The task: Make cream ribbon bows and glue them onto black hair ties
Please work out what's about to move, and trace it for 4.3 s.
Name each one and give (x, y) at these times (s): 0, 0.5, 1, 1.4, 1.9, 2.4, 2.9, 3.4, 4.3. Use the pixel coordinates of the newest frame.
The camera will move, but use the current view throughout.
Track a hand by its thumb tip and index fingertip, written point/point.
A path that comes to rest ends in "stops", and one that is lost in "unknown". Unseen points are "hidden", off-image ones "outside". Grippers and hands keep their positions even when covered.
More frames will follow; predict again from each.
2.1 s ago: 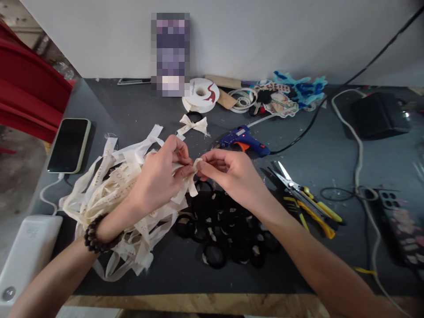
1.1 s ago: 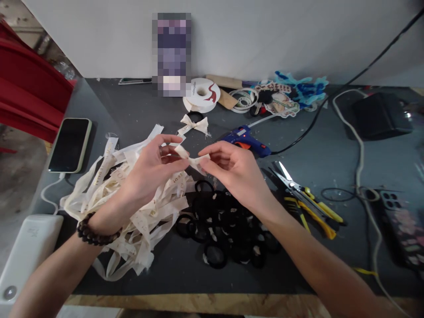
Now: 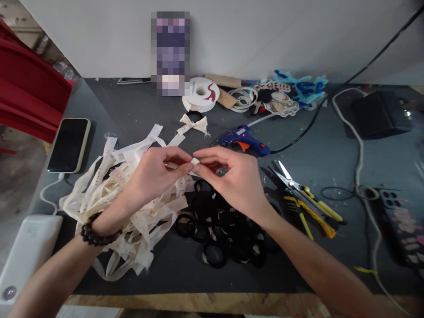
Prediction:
cream ribbon bow: (195, 163) (195, 167) (192, 170) (180, 182) (162, 239) (161, 240) (180, 184) (183, 172) (190, 176)
left hand: (195, 165)/(195, 166) (196, 168)/(191, 172) (190, 170)/(184, 172) (182, 187)/(176, 185) (152, 236)/(157, 239) (153, 229)/(161, 244) (177, 189)/(176, 185) (184, 167)/(163, 161) (190, 176)/(175, 164)
right hand: (196, 167)/(193, 157) (201, 167)/(190, 167) (197, 171)/(198, 176) (192, 152)/(186, 139) (152, 66)/(189, 52) (156, 58)/(185, 48) (182, 90)/(195, 74) (189, 175)/(180, 169) (195, 176)/(191, 173)

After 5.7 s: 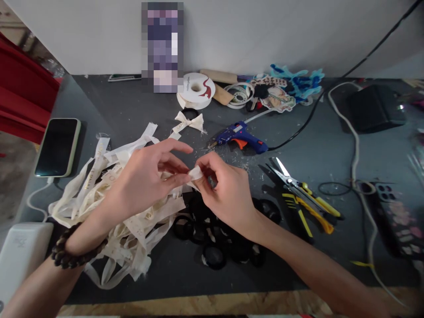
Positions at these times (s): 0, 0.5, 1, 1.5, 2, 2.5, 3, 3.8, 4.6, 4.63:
cream ribbon bow: (194, 176) (192, 176) (190, 177) (182, 189) (187, 185) (185, 183) (185, 180) (184, 185) (187, 179) (187, 179)
left hand: (192, 176)/(192, 155) (189, 177)/(188, 160) (193, 174)/(190, 164) (189, 175)/(194, 168) (187, 178)/(188, 173) (182, 179)/(184, 165) (182, 173)/(190, 160) (188, 179)/(190, 163) (175, 171)/(186, 173) (175, 170)/(186, 173)
right hand: (193, 175)/(197, 175) (193, 175)/(192, 177) (191, 173)/(190, 175) (191, 176)/(189, 180) (192, 178)/(189, 181) (190, 179)/(189, 182) (191, 177)/(192, 181) (190, 178)/(192, 181) (195, 173)/(194, 177) (196, 173)/(194, 176)

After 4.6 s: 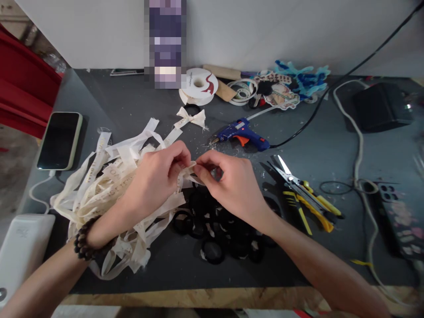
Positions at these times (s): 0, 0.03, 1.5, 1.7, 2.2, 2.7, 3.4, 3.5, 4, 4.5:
cream ribbon bow: (187, 174) (187, 174) (191, 170) (191, 172) (191, 175) (194, 176) (191, 177) (190, 177) (191, 166) (189, 164)
left hand: (176, 166)/(186, 168) (176, 165)/(186, 168) (191, 170)/(184, 171) (192, 171)/(184, 167) (190, 173)/(187, 168) (196, 174)/(192, 161) (192, 173)/(191, 154) (191, 173)/(189, 155) (194, 165)/(185, 144) (193, 168)/(186, 155)
right hand: (196, 169)/(194, 172) (196, 168)/(195, 172) (196, 165)/(199, 172) (196, 166)/(198, 171) (194, 167)/(193, 172) (194, 168)/(191, 169) (193, 168)/(191, 170) (190, 172)/(190, 171) (200, 158)/(200, 164) (198, 164)/(193, 164)

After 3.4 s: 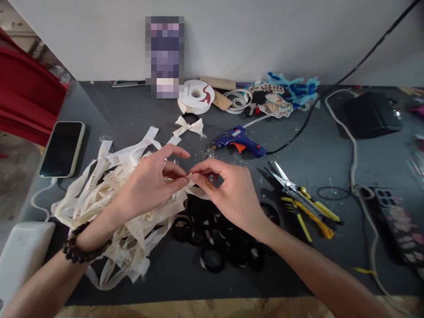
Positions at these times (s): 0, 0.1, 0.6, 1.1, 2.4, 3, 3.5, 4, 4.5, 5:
cream ribbon bow: (190, 184) (189, 184) (190, 173) (188, 172) (188, 181) (189, 183) (190, 185) (185, 183) stops
left hand: (191, 180)/(190, 161) (190, 180)/(188, 162) (192, 172)/(184, 152) (192, 176)/(185, 163) (188, 173)/(189, 151) (186, 176)/(188, 139) (191, 177)/(190, 142) (181, 173)/(183, 135) (181, 173)/(184, 130) (185, 174)/(190, 133)
right hand: (191, 175)/(190, 177) (189, 179)/(189, 178) (199, 165)/(199, 171) (196, 171)/(192, 172) (194, 172)/(193, 179) (200, 173)/(186, 173) (198, 174)/(193, 178) (195, 175)/(188, 166) (199, 174)/(188, 170) (198, 175)/(187, 172)

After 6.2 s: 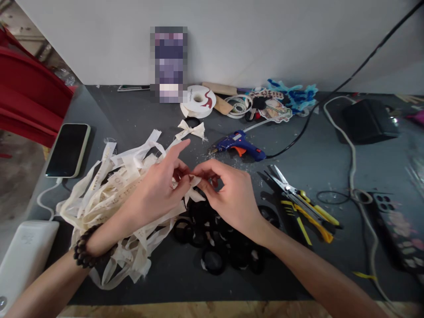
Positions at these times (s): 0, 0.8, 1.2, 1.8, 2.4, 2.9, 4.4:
cream ribbon bow: (191, 186) (192, 185) (194, 183) (189, 181) (186, 182) (189, 181) (185, 174)
left hand: (189, 179)/(191, 142) (184, 175)/(186, 142) (191, 176)/(188, 144) (183, 173)/(184, 137) (185, 175)/(186, 143) (191, 178)/(185, 145) (184, 169)/(188, 160)
right hand: (200, 180)/(193, 179) (200, 178)/(195, 178) (198, 176)/(196, 177) (195, 177)/(194, 181) (193, 180)/(192, 184) (194, 178)/(196, 183) (188, 183)/(188, 173)

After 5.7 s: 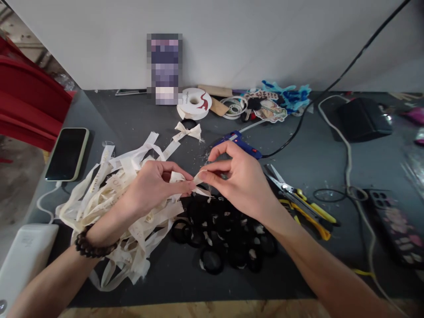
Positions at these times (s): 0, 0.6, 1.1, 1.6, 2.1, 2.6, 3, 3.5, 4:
cream ribbon bow: (191, 184) (189, 173) (189, 177) (189, 175) (187, 176) (186, 179) (187, 175) (190, 174) (193, 173)
left hand: (198, 184)/(191, 184) (190, 173)/(190, 168) (186, 173)/(185, 177) (187, 177)/(183, 181) (179, 174)/(187, 176) (181, 172)/(191, 176) (185, 173)/(183, 179) (189, 179)/(183, 184) (192, 174)/(186, 174)
right hand: (198, 174)/(211, 163) (192, 171)/(198, 151) (192, 174)/(195, 157) (191, 173)/(195, 156) (191, 172)/(191, 175) (191, 175)/(195, 178) (190, 172)/(194, 175) (191, 177)/(194, 169) (194, 174)/(196, 163)

